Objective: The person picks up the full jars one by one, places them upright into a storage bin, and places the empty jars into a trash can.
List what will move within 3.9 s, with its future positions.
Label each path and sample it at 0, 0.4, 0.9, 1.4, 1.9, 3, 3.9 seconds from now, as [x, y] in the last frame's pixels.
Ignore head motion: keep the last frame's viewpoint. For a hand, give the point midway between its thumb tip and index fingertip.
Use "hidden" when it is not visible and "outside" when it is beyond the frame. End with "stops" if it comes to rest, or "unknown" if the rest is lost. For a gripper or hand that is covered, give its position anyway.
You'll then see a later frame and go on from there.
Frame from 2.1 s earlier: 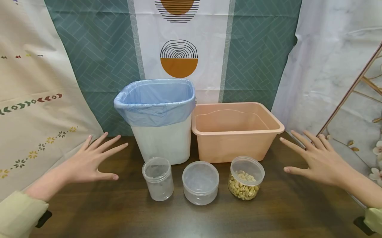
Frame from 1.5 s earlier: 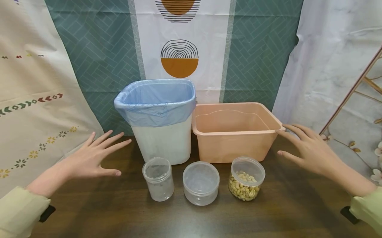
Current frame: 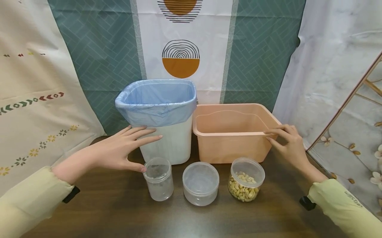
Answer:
clear jar of cashews: [246, 180] [246, 180] [246, 180] [246, 180] [246, 180] [245, 183] [245, 172]
left hand: [152, 153] [170, 157] [198, 161] [227, 165] [248, 172] [253, 178] [255, 166]

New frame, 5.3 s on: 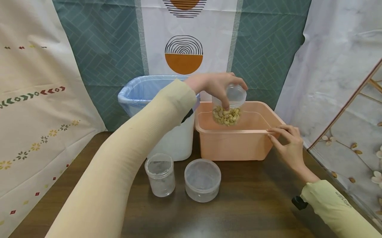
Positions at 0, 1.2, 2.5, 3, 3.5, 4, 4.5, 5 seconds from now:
clear jar of cashews: [229, 106] [220, 120] [226, 128] stops
left hand: [237, 100] [224, 120] [228, 104] [215, 96] [188, 90] [156, 90] [140, 100] [136, 104]

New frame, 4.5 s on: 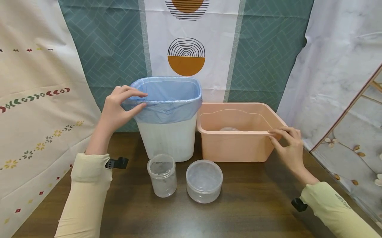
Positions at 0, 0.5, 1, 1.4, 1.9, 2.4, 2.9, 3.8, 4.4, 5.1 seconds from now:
short wide empty clear jar: [204, 181] [204, 181] [204, 181] [204, 181] [204, 181] [204, 181] [204, 181] [203, 183] [204, 180] [199, 148]

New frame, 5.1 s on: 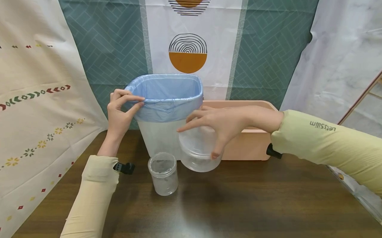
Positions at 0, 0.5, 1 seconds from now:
short wide empty clear jar: [200, 147] [190, 113] [174, 82]
right hand: [193, 145] [180, 108] [160, 76]

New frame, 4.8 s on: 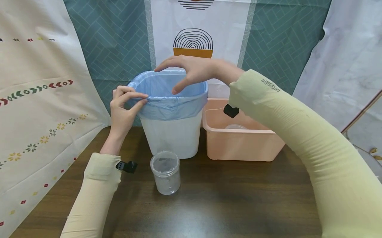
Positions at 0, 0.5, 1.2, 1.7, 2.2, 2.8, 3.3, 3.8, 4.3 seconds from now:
tall narrow empty clear jar: [166, 173] [166, 173] [166, 173] [166, 173] [166, 174] [167, 173] [168, 154] [171, 133] [172, 118]
right hand: [161, 81] [152, 96] [150, 143] [152, 163] [157, 171] [158, 168] [159, 149] [162, 126] [162, 105]

